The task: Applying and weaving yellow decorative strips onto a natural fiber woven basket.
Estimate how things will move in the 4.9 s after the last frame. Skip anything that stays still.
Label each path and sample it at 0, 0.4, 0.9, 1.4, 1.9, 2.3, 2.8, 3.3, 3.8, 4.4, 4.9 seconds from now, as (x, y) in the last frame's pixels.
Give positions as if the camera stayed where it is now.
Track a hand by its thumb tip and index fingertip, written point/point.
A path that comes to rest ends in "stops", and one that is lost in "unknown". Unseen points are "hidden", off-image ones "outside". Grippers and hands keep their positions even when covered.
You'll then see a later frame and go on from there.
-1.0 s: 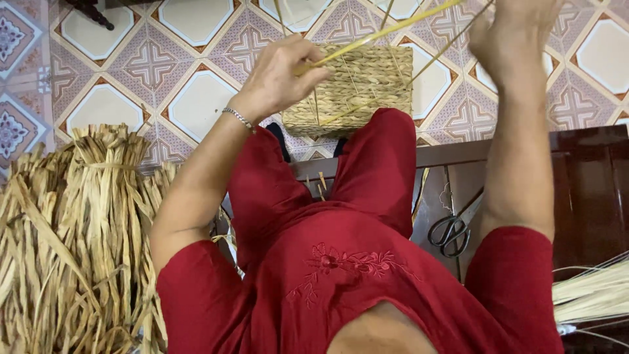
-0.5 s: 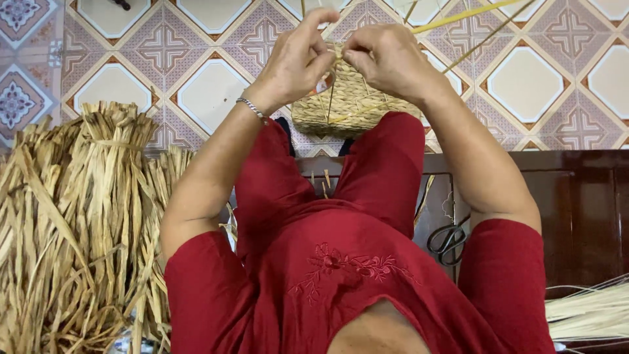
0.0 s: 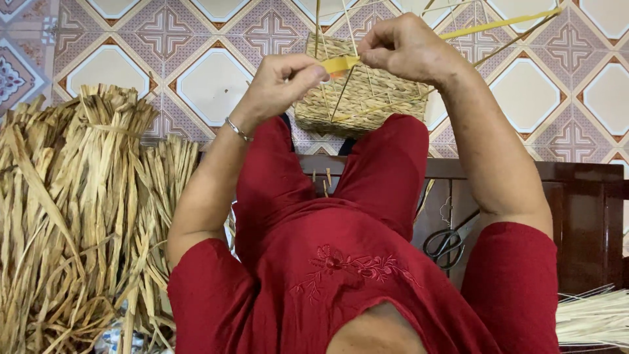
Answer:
roll of yellow tape: (332, 68) (318, 67) (344, 89) (456, 27) (446, 89) (394, 82) (268, 69) (239, 70) (243, 64) (227, 64) hidden
rectangular wire basket frame: (428, 54) (422, 54) (425, 50) (402, 47) (363, 51) (369, 56) (372, 65) (375, 60) (376, 64) stops
left hand: (321, 71)/(326, 80) (322, 61)/(325, 64) (341, 62)/(339, 80) (418, 40)/(436, 33) (434, 84)/(437, 89) (406, 68)/(398, 79) (263, 51)/(259, 60) (263, 60)/(236, 58) (258, 60)/(242, 54) (270, 73)/(262, 71) (268, 75)/(260, 82)
right hand: (365, 55)/(364, 54) (361, 55)/(362, 56) (366, 40)/(372, 47) (487, 9)/(490, 16) (478, 72)/(476, 80) (483, 75)/(481, 79) (482, 76)/(481, 77) (491, 73)/(488, 77) (488, 75)/(487, 77) (407, 86)/(415, 82) (484, 85)/(491, 83)

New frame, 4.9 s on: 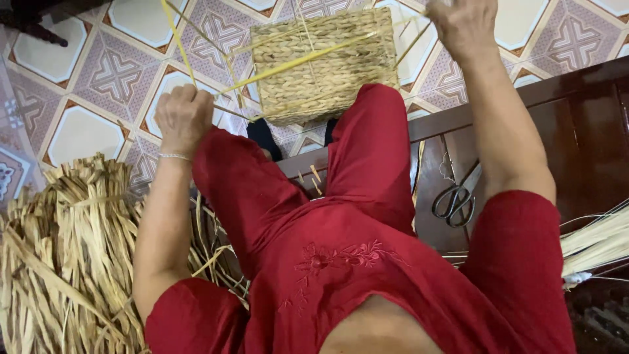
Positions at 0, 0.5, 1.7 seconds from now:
left hand: (209, 96)/(202, 106) (256, 101)/(243, 104) (252, 99)/(249, 101)

